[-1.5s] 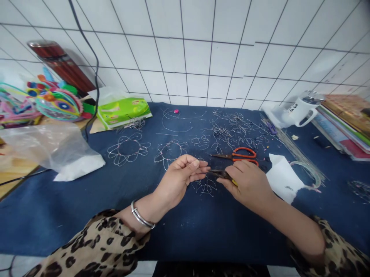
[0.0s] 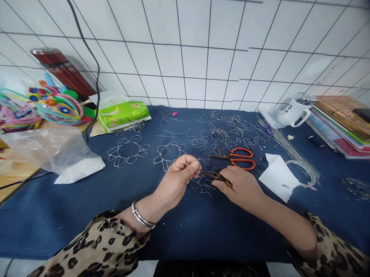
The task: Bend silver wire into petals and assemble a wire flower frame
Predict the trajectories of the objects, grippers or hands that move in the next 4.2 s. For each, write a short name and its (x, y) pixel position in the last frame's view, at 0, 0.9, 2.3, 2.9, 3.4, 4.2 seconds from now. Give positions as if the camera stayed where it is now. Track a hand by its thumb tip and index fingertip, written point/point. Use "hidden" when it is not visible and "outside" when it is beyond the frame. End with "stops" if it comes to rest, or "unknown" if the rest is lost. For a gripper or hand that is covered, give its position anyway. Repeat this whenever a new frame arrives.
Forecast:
yellow-handled pliers: (219, 177) (218, 179) (215, 178) (213, 181) stops
small silver wire petal: (201, 168) (202, 169) (201, 172) (202, 176) stops
left hand: (199, 163)/(197, 167) (201, 165)/(199, 169) (201, 166)/(199, 172) (202, 172)/(199, 176) stops

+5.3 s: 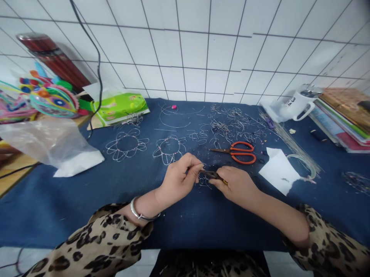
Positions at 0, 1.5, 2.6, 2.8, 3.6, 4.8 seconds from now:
yellow-handled pliers: (215, 175) (219, 171) (224, 166) (225, 165) (229, 162) (229, 160)
small silver wire petal: (202, 169) (198, 162) (214, 173) (214, 172) (215, 172) (222, 167)
left hand: (200, 166)/(200, 169) (198, 158)/(198, 161) (211, 173)/(211, 177) (213, 171)/(212, 176) (214, 172)/(210, 174) (198, 156)/(197, 160)
right hand: (211, 180)/(220, 183) (215, 175)/(223, 176) (216, 173)/(220, 178) (217, 171)/(219, 176) (220, 169)/(222, 173) (224, 166)/(224, 168)

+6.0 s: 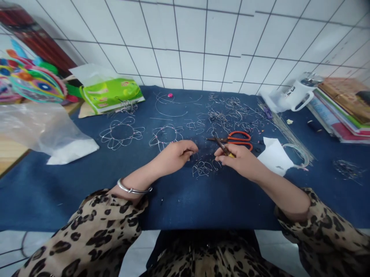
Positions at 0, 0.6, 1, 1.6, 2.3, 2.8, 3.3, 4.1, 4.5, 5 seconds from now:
yellow-handled pliers: (224, 148) (227, 146) (233, 143) (229, 152) (226, 152) (227, 150) (224, 153) (224, 153) (222, 157) (222, 161)
left hand: (191, 153)/(199, 154) (197, 155)/(203, 155) (213, 168)/(213, 168) (207, 157)/(210, 155) (206, 158)/(207, 159) (195, 156)/(203, 155) (192, 163)/(200, 160) (190, 157)/(191, 160) (185, 147)/(190, 146) (202, 162)/(209, 165)
right hand: (219, 159)/(216, 156) (221, 152)/(220, 152) (224, 150)/(226, 154) (220, 158)/(220, 158) (220, 155)/(219, 156) (221, 155)/(218, 154) (218, 158)/(216, 157) (217, 158)/(216, 158) (218, 160)/(217, 160) (215, 166)/(214, 169)

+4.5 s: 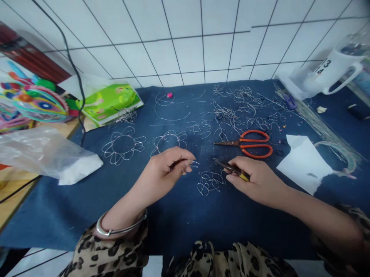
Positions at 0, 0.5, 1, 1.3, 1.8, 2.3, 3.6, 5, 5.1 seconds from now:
yellow-handled pliers: (235, 170) (235, 178) (232, 182) (229, 185) (231, 178) (227, 171) (207, 143) (211, 135) (211, 136)
small silver wire petal: (224, 175) (221, 185) hidden hidden hidden hidden hidden (199, 149) (199, 149)
left hand: (188, 163)/(194, 160) (209, 184)/(218, 189) (213, 201)/(226, 207) (213, 203)/(226, 210) (214, 199)/(224, 197) (211, 185)/(216, 184) (194, 158)/(196, 157) (159, 138)/(160, 139) (161, 140)/(162, 140)
right hand: (229, 176)/(228, 173) (227, 187)/(225, 188) (220, 204)/(220, 198) (218, 207)/(220, 201) (219, 194)/(225, 195) (217, 184)/(220, 182) (200, 155)/(200, 154) (202, 145)/(203, 148) (202, 145)/(203, 147)

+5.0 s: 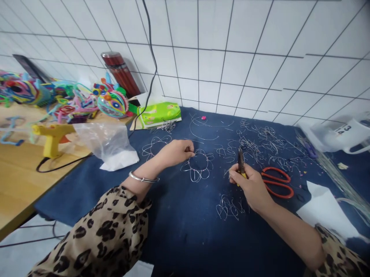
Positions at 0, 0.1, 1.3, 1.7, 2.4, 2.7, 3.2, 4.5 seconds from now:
yellow-handled pliers: (241, 165) (241, 166) (243, 165) (242, 164) (242, 164) (243, 162) (242, 159) (237, 175)
silver wire flower frame: (198, 163) (198, 165) (210, 170) (209, 171) (209, 173) (211, 176) (214, 177) (215, 187)
left hand: (192, 154)/(192, 155) (194, 156)/(193, 155) (204, 162)/(207, 162) (203, 163)/(206, 164) (204, 163)/(207, 165) (207, 165)/(208, 169) (207, 168)/(208, 171) (215, 174)/(218, 171)
right hand: (232, 171)/(231, 174) (232, 171)/(231, 173) (234, 172)/(233, 174) (233, 171)/(232, 173) (233, 172)/(232, 173) (233, 170)/(232, 171) (233, 167)/(232, 168) (227, 184)/(229, 185)

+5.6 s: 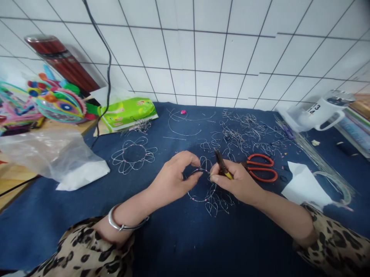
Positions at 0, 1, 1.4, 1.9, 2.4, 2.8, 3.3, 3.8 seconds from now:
left hand: (198, 171)/(200, 166) (199, 173)/(205, 170) (199, 173)/(204, 173) (197, 172)/(202, 175) (197, 172)/(203, 172) (193, 172)/(200, 170) (194, 173)/(197, 171) (196, 175)/(202, 166)

